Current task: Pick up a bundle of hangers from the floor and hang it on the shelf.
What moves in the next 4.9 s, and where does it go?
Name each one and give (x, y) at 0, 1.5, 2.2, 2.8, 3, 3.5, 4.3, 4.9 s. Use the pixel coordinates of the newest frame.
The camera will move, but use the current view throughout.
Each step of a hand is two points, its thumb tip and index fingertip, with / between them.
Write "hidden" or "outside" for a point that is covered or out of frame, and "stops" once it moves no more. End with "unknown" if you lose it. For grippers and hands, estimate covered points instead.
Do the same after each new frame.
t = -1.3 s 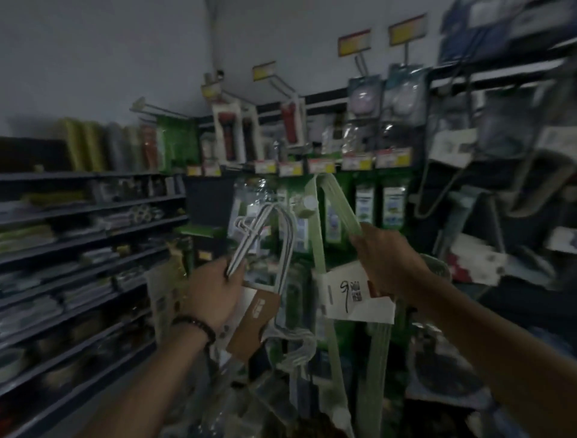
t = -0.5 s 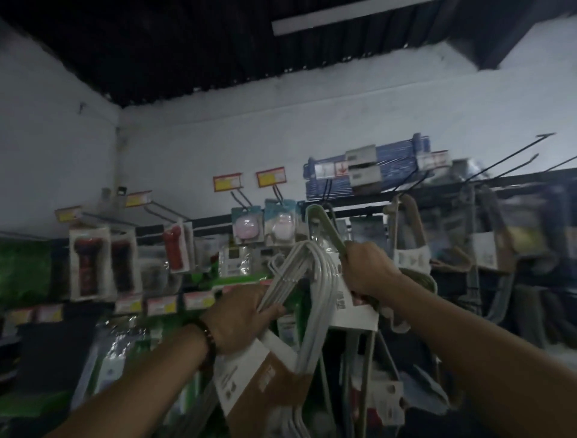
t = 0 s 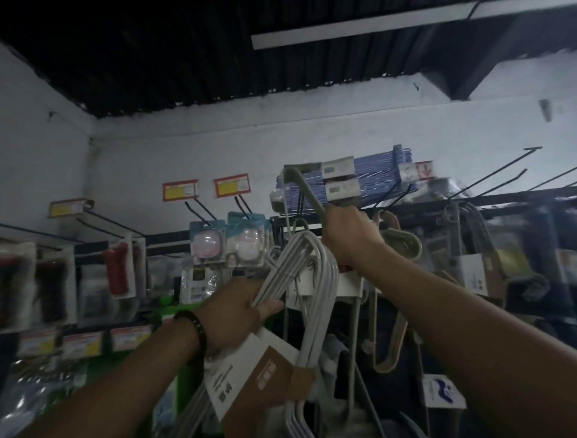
light green hanger bundle: (341, 282) (308, 295) stops
grey-white hanger bundle with brown label: (263, 375) (343, 394) (542, 390) (496, 271) (481, 268) (462, 273) (434, 292) (425, 300)
left hand: (282, 298)/(287, 302) (325, 310)/(330, 331) (559, 278)/(563, 301) (574, 213)/(559, 172) (564, 205)/(543, 170) (537, 211)/(539, 177) (512, 288)/(483, 248) (552, 280)/(542, 284)
right hand: (331, 226)/(329, 224) (365, 311)/(380, 298) outside (569, 184)/outside (556, 183)/outside (546, 192)/(546, 196) (501, 234)/(501, 231) (546, 228)/(552, 241)

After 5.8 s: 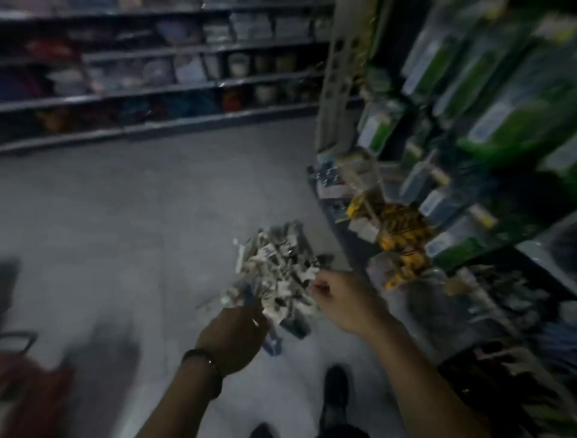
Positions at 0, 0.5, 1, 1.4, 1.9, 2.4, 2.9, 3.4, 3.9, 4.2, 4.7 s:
dark green hanger bundle: (293, 318) (293, 318) (293, 318) (281, 319) (270, 324) (263, 338) (249, 348) (235, 358) (238, 360) (242, 356) (237, 326)
blue hanger bundle: (269, 336) (269, 336) (269, 336) (269, 336) (255, 333) (250, 367) (233, 368) (238, 366) (233, 373) (249, 373) (237, 353)
left hand: (264, 319)/(264, 330) (250, 301)/(252, 305) (250, 318)/(252, 320) (255, 328)/(254, 329) (257, 330)/(254, 333) (231, 366)/(230, 361) (202, 353)/(212, 356) (225, 357)/(223, 361) (234, 357)/(233, 358) (233, 354)/(235, 357) (227, 318)/(223, 320)
right hand: (311, 286)/(328, 299) (285, 286)/(292, 290) (276, 319)/(278, 321) (276, 326)/(286, 322) (261, 333)/(268, 332) (258, 348)/(261, 351) (254, 353)/(258, 354) (245, 348)/(243, 346) (228, 353)/(233, 343) (234, 352)/(240, 349) (230, 319)/(245, 307)

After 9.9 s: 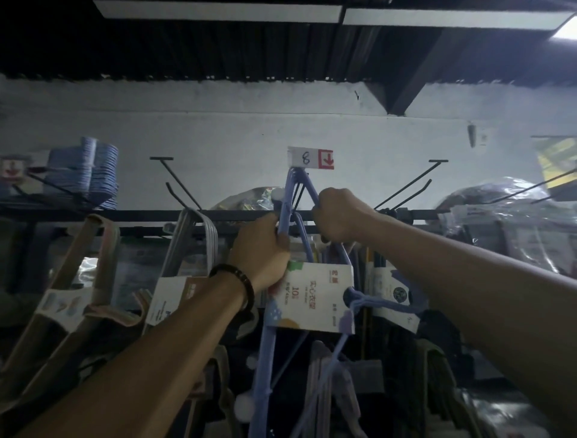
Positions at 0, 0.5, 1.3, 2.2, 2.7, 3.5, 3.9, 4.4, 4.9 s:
blue hanger bundle: (309, 296) (305, 301) (302, 306) hidden hidden hidden hidden hidden hidden
left hand: (284, 225)/(290, 234) (293, 238)/(290, 244) (298, 297)/(284, 275) unknown
right hand: (322, 219)/(332, 226) (321, 232)/(328, 238) (305, 258)/(317, 257) unknown

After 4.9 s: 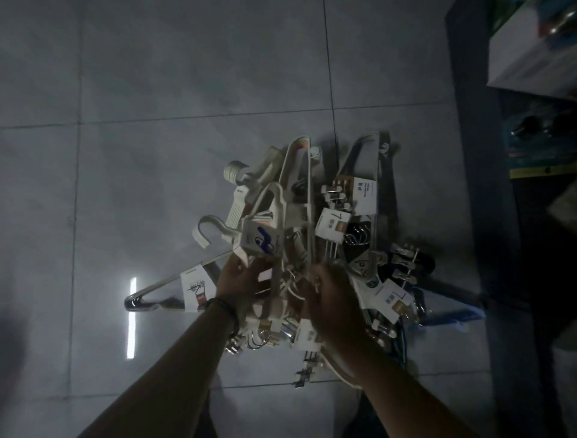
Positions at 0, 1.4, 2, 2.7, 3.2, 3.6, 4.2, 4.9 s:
small cream hanger bundle with purple logo: (262, 238) (172, 278) (187, 248) (191, 252) (176, 239) (172, 238) (166, 275) (156, 215)
small cream hanger bundle with purple logo: (248, 194) (243, 194) (245, 228) (235, 225) (229, 229) (225, 222) (218, 226) (227, 229)
left hand: (268, 256)/(266, 251) (170, 293)/(170, 284) (200, 268)/(210, 255) (207, 274)/(226, 259) (187, 265)/(203, 249) (191, 264)/(193, 253) (194, 306)/(219, 287) (181, 242)/(192, 232)
right hand: (305, 277)/(307, 273) (233, 180)/(232, 182) (248, 215)/(241, 197) (255, 274)/(242, 261) (241, 294)/(234, 262) (237, 279)/(237, 237) (229, 282)/(231, 247) (202, 269)/(229, 268)

